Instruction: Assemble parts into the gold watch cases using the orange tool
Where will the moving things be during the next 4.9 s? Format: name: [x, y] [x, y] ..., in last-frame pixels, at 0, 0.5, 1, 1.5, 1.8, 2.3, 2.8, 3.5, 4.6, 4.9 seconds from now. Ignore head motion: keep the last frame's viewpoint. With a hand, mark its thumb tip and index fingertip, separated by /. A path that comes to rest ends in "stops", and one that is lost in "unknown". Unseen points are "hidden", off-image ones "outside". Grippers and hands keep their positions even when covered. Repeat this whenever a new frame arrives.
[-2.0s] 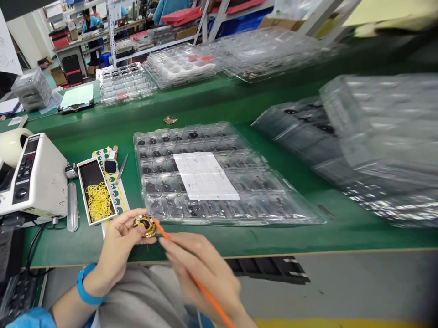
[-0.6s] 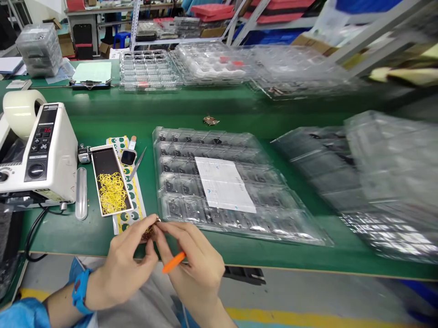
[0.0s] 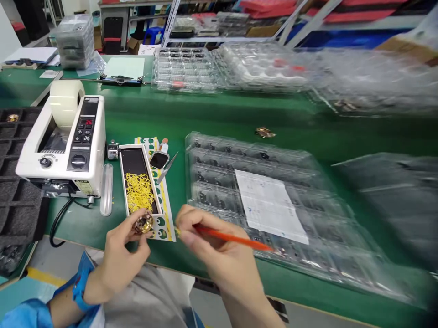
orange stick tool: [229, 238] [182, 206] [255, 297] [276, 245] [329, 303] outside [278, 270] [247, 255] [213, 252] [204, 238]
gold watch case: [143, 224] [138, 227] [148, 233] [169, 240] [194, 238] [193, 253] [184, 244] [185, 246] [179, 232] [176, 231]
round black watch part: hidden hidden hidden [255, 231] [253, 265] [210, 266] [204, 252] [185, 246] [180, 230] [177, 228]
left hand: [145, 237]/[148, 210] [147, 242]/[144, 212] [148, 228]/[149, 219] [172, 243]/[169, 224] [211, 268]/[211, 255] [206, 265]/[186, 275] [178, 254]/[188, 223] [173, 255]/[191, 223] [184, 234]/[182, 224] [182, 231]/[176, 219]
right hand: [173, 223]/[182, 240] [169, 205]/[167, 210] [241, 260]/[226, 259] [279, 238]/[257, 235] [247, 257]/[265, 278] [223, 274]/[205, 278] [205, 248]/[209, 262] [194, 243]/[192, 257] [188, 232]/[191, 235] [183, 226]/[186, 240]

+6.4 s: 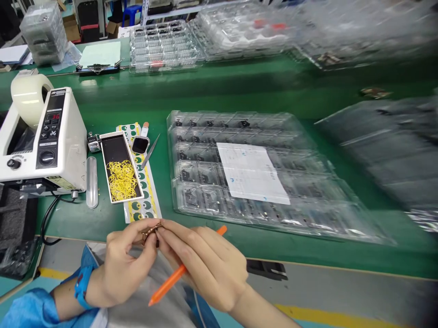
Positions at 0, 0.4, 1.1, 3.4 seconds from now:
orange stick tool: [185, 268] [183, 266] [180, 261] [190, 234]
gold watch case: [151, 233] [151, 231] [139, 235] [154, 226]
left hand: [153, 234]/[163, 224] [153, 234]/[161, 225] [154, 240]/[142, 236] [118, 219]/[113, 240]
right hand: [163, 237]/[154, 233] [160, 234]/[156, 231] [152, 237]/[152, 250] [177, 230]/[164, 239]

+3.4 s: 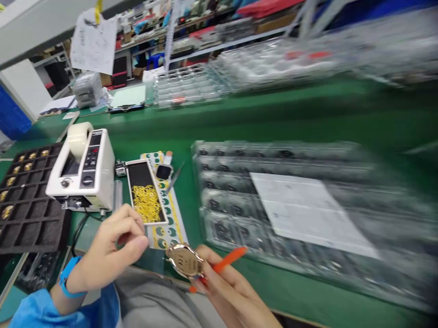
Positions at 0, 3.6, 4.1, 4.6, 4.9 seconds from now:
orange stick tool: [220, 266] hidden outside [293, 305] [248, 281]
gold watch case: [185, 261] [356, 117] stops
gold watch case: hidden hidden [214, 226] [227, 227] [215, 222]
yellow plastic ring insert: hidden hidden [213, 227] [226, 229] [216, 223]

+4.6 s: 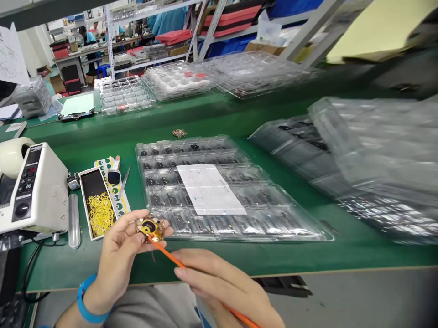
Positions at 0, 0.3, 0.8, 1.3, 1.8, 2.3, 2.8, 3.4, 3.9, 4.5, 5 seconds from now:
orange stick tool: [198, 282] [175, 271] [197, 270] [179, 288] [265, 291] [194, 319] [175, 289] [176, 293] [174, 281] [170, 261] [153, 266]
gold watch case: [151, 230] [147, 224] [153, 231] [145, 238] [146, 248] [147, 250] [147, 247] [148, 248] [145, 247] [140, 242] [138, 247]
yellow plastic ring insert: [151, 231] [147, 225] [152, 233] [145, 238] [143, 244] [144, 246] [145, 247] [147, 248] [143, 248] [138, 244] hidden
left hand: [147, 230]/[149, 214] [156, 225]/[149, 212] [162, 232]/[152, 213] [155, 236]/[148, 220] [159, 247]/[152, 240] [154, 247]/[159, 243] [148, 253]/[157, 229] [149, 256]/[158, 229] [145, 255]/[152, 228] [139, 251]/[145, 225] [134, 256]/[142, 230]
right hand: [190, 280]/[169, 275] [193, 292]/[164, 279] [179, 252]/[165, 245] [175, 277]/[154, 263] [328, 307]/[237, 302] [163, 260]/[152, 258] [161, 245]/[150, 241] [162, 248]/[147, 241] [157, 245]/[144, 241] [149, 237]/[145, 238] [143, 240]/[138, 243]

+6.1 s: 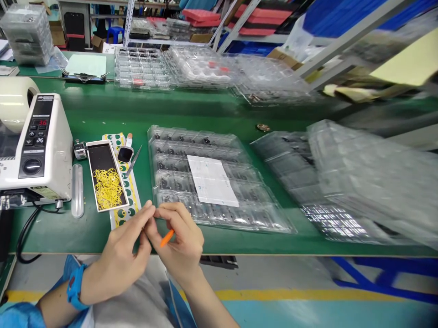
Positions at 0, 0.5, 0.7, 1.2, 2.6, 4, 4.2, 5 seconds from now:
orange stick tool: [167, 238] [234, 252] [247, 256] [220, 234] [164, 255] [211, 133] [213, 133] [183, 241]
gold watch case: [147, 223] [136, 218] [137, 224] [139, 230] [131, 224] hidden [98, 218] [139, 218]
yellow plastic ring insert: hidden [134, 216] [133, 225] [137, 231] [136, 237] hidden hidden hidden
left hand: [142, 231]/[159, 204] [138, 228]/[142, 202] [137, 236]/[143, 209] [137, 241]/[145, 215] [128, 237]/[136, 206] unknown
right hand: [152, 214]/[149, 218] [240, 238]/[185, 234] [259, 250]/[192, 237] [201, 224]/[182, 235] [140, 241]/[146, 254] [204, 133]/[214, 134] [205, 134]/[208, 139] [158, 230]/[154, 239]

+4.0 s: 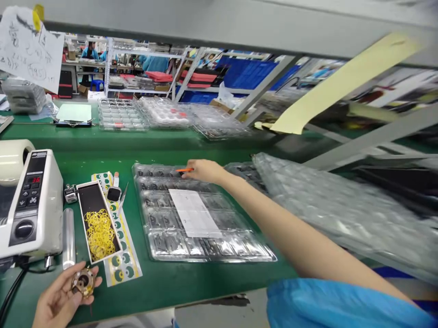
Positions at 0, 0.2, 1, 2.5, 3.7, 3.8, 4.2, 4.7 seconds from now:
orange stick tool: [186, 170] [188, 171] [178, 298] [153, 274] [160, 316] [160, 314] [157, 311] [159, 318]
gold watch case: hidden [93, 274] [134, 274] [132, 275] [125, 288] [125, 287] [125, 287] [126, 292]
round black watch part: hidden hidden [148, 287] [132, 272] hidden hidden hidden hidden
right hand: [181, 170]/[188, 171] [181, 172]/[185, 176] [154, 285]/[151, 299] [137, 272]/[142, 270] [135, 281]/[131, 285] [136, 283]/[131, 287] [135, 285]/[129, 288] [135, 288]/[130, 290]

